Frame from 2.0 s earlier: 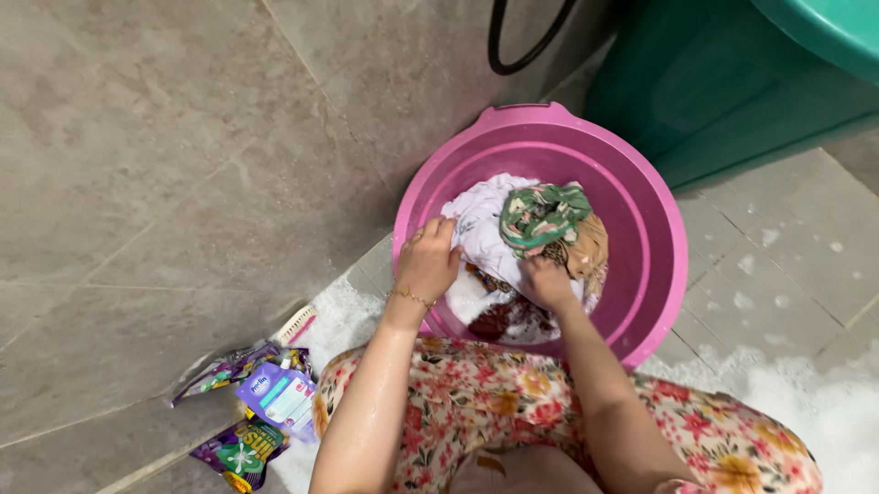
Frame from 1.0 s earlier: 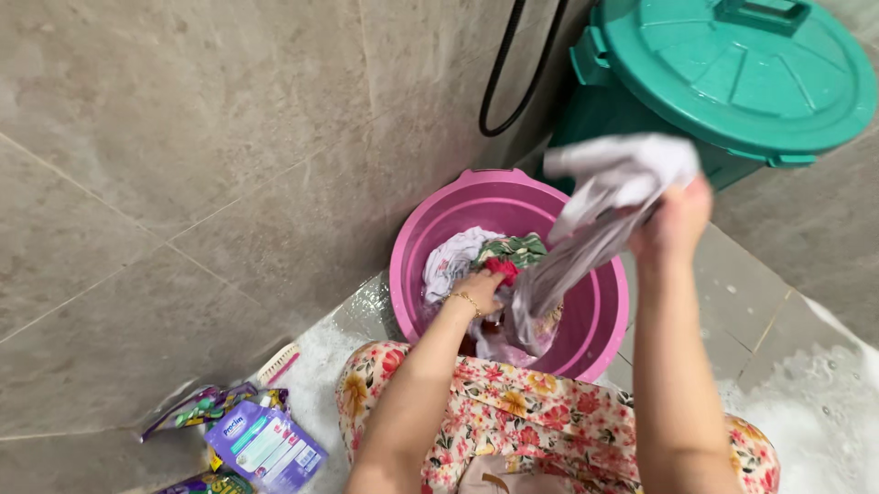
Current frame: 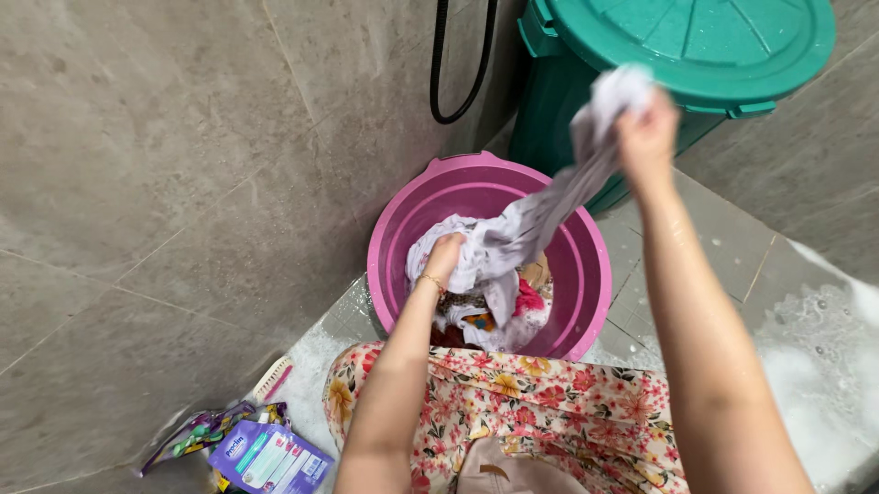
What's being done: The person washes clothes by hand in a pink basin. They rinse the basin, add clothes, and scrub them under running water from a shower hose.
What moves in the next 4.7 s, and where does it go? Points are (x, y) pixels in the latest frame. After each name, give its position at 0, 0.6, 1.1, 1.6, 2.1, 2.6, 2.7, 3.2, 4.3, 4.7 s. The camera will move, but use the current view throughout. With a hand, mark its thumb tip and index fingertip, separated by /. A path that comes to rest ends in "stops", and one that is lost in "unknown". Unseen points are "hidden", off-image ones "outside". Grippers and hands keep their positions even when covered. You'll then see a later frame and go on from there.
pale lavender garment: (543, 213) (490, 248) (516, 186) (544, 230) (505, 266) (496, 250) (497, 272) (480, 285) (508, 210) (538, 178)
left hand: (463, 240)/(469, 244) (439, 214)/(445, 213) (493, 288)/(490, 248) (468, 265)/(467, 250) (508, 285)/(491, 228) (511, 284)/(513, 252) (508, 304)/(510, 279) (492, 286)/(480, 279) (537, 228)/(513, 200) (540, 252)/(535, 224)
right hand: (622, 116)/(614, 102) (522, 255)/(529, 237) (624, 139)/(595, 116) (624, 210)/(637, 200) (511, 255)/(515, 222) (536, 255)/(516, 247) (521, 253)/(492, 273) (498, 273)/(494, 261) (494, 239)/(506, 210) (507, 215)/(507, 203)

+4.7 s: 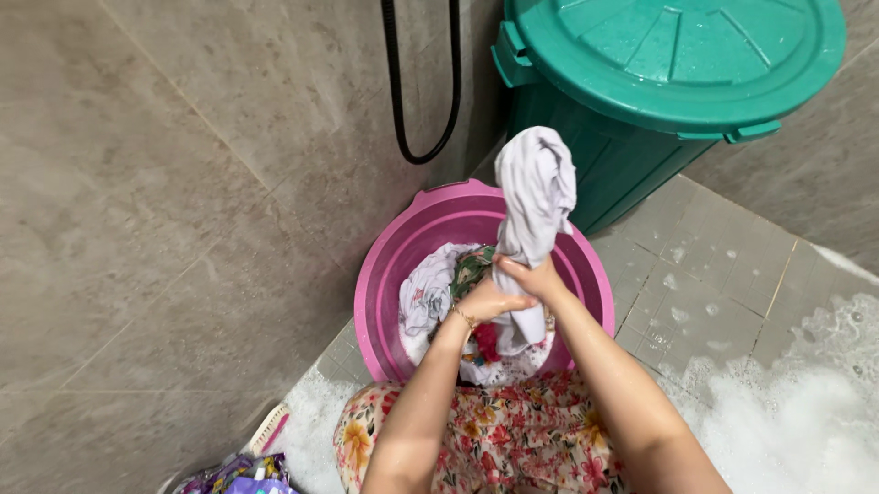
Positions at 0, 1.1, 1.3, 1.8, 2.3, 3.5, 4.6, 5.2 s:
pale lavender garment: (530, 220) (447, 225) (453, 212) (471, 225) (459, 414) stops
small bright pink-red cloth: (485, 340) (485, 340) (485, 340) (485, 340) (492, 322) (488, 298) (467, 274) (479, 288)
left hand: (534, 306)/(529, 270) (489, 258)/(485, 251) (490, 259)/(485, 252) (460, 295)/(448, 286) (431, 320)/(422, 299) (467, 262)/(506, 271) (492, 297)/(491, 288) (478, 304)/(472, 304)
right hand: (498, 263)/(498, 248) (475, 289)/(476, 274) (467, 291)/(473, 268) (525, 301)/(535, 292) (501, 321)/(498, 314) (499, 306)/(499, 287) (497, 300)/(478, 279) (484, 298)/(476, 285)

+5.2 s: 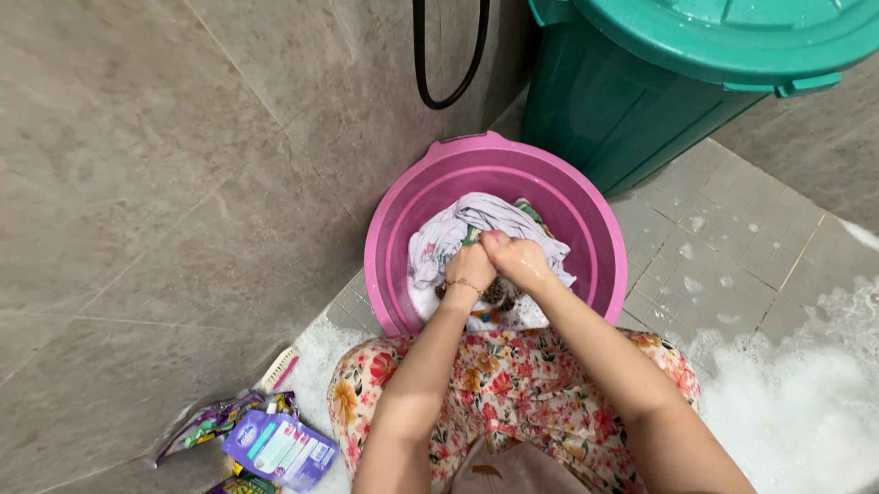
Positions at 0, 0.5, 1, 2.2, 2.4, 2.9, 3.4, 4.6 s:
small bright pink-red cloth: (492, 244) (490, 254) (550, 236) stops
brown checkered cloth: (492, 294) (492, 294) (471, 289) (544, 201) (555, 251) (514, 269) (509, 234) (482, 300)
left hand: (490, 260)/(484, 260) (478, 259)/(477, 238) (446, 248)/(435, 227) (511, 269)/(487, 225) (476, 280)/(476, 246) (493, 290)/(489, 256) (494, 253)/(486, 229) (519, 282)/(514, 247)
right hand: (497, 254)/(489, 241) (493, 264)/(495, 241) (479, 302)/(483, 269) (601, 134)/(605, 117) (626, 206)/(632, 195) (506, 257)/(518, 240) (549, 228)/(580, 225) (500, 247)/(471, 263)

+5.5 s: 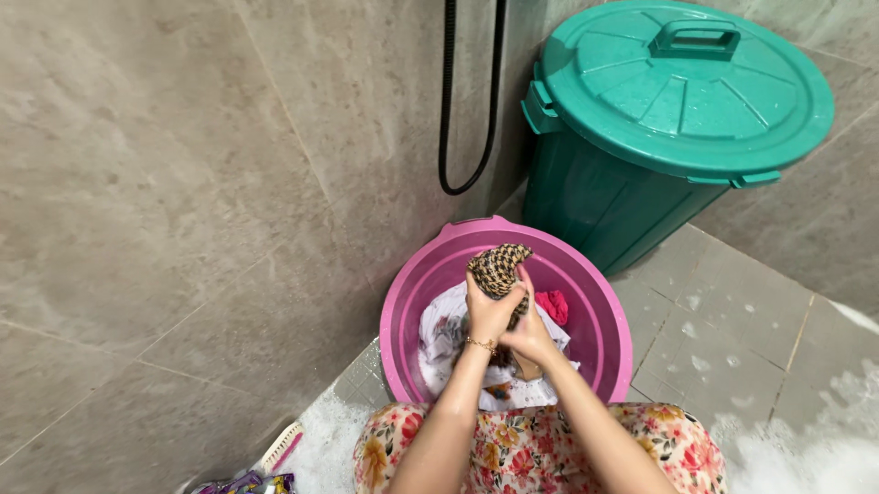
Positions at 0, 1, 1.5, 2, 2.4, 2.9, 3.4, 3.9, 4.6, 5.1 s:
brown checkered cloth: (497, 277) (510, 256) (479, 262) (495, 252) (509, 246) (525, 275) (529, 264) (546, 286) (520, 285) (496, 334)
left hand: (520, 287)/(492, 262) (534, 293)/(523, 284) (514, 270)/(512, 261) (520, 273)/(510, 271) (516, 280)/(495, 251) (533, 328)/(527, 303) (520, 292)/(505, 265) (530, 301)/(525, 267) (497, 296)/(485, 267) (488, 306)/(479, 290)
right hand: (494, 333)/(521, 274) (508, 288)/(513, 259) (515, 312)/(503, 309) (495, 310)/(500, 307) (506, 296)/(502, 289) (510, 288)/(512, 272) (522, 283)/(505, 273) (521, 312)/(503, 309) (480, 319)/(490, 312) outside

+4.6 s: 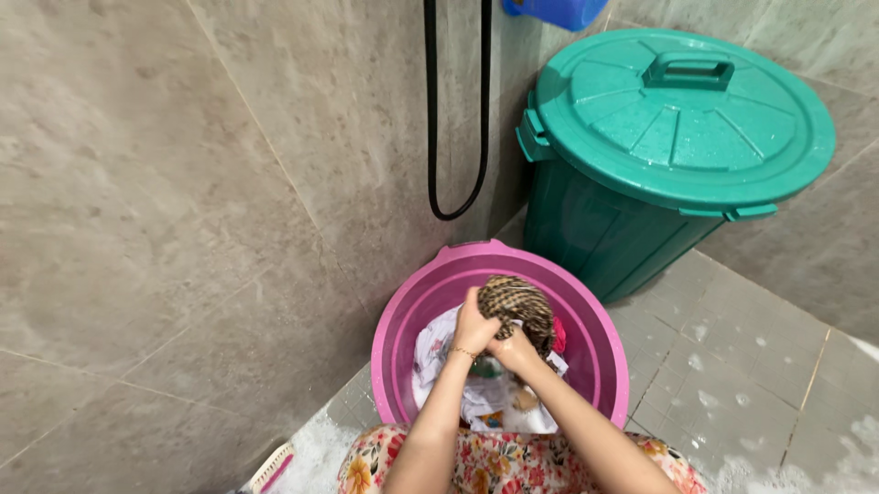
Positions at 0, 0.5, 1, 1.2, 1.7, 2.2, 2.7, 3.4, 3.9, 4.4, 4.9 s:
pale lavender garment: (554, 361) (554, 361) (554, 361) (554, 361) (554, 361) (554, 361) (501, 398) (520, 347) stops
brown checkered cloth: (516, 307) (492, 356) (483, 348) (483, 348) (478, 364) (483, 352) (509, 328) (481, 381) stops
dark maroon cloth: hidden hidden hidden hidden (468, 437) (468, 437) (468, 437) (453, 426) (461, 403) (431, 373) (483, 301)
left hand: (493, 318)/(483, 287) (486, 327)/(478, 309) (472, 313)/(469, 307) (466, 312)/(467, 316) (454, 371)/(457, 369) (461, 436)/(455, 430) (436, 434)/(431, 419) (424, 403)/(418, 384) (431, 404)/(426, 388) (461, 393)/(449, 364) (417, 307)/(424, 288)
right hand: (476, 340)/(487, 333) outside outside (479, 182)/(472, 186) (471, 328)/(471, 342) (481, 424)/(492, 382) (532, 313)/(528, 291) (458, 444)/(461, 405) (483, 385)/(476, 372) (469, 375)/(457, 354) (562, 241)/(578, 234)

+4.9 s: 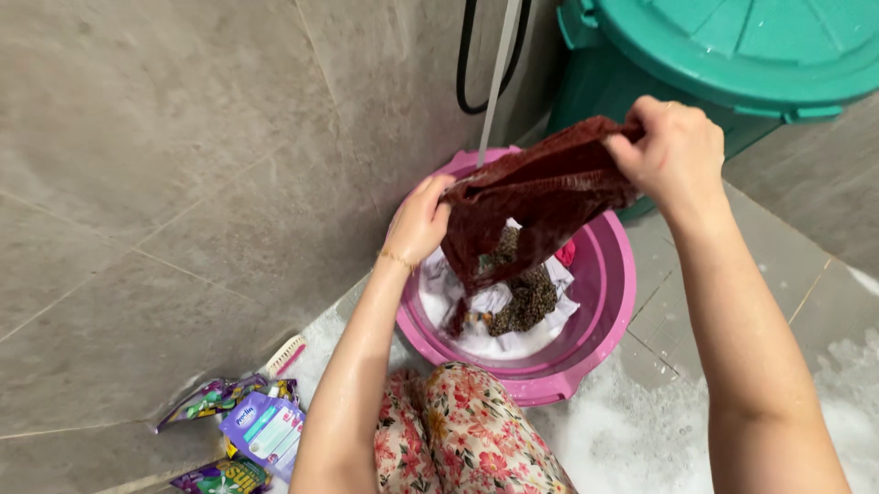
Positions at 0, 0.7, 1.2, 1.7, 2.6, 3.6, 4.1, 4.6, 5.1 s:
dark maroon cloth: (529, 192) (478, 266) (479, 237) (483, 211) (480, 248) (489, 289) (550, 231) (517, 303) (483, 300)
left hand: (442, 210)/(450, 189) (444, 241)/(439, 232) (468, 210)/(472, 210) (475, 263)/(466, 235) (423, 227)/(421, 230) (498, 298)/(491, 289) (452, 299)/(450, 288) (457, 313)/(455, 300) (460, 326)/(454, 313)
right hand: (614, 139)/(633, 132) (481, 205)/(476, 199) (498, 224)/(494, 212) (522, 183)/(490, 176) (537, 222)/(538, 222) (504, 283)/(494, 286) (543, 257)/(540, 236) (525, 295)/(522, 282) (525, 295)/(572, 314)

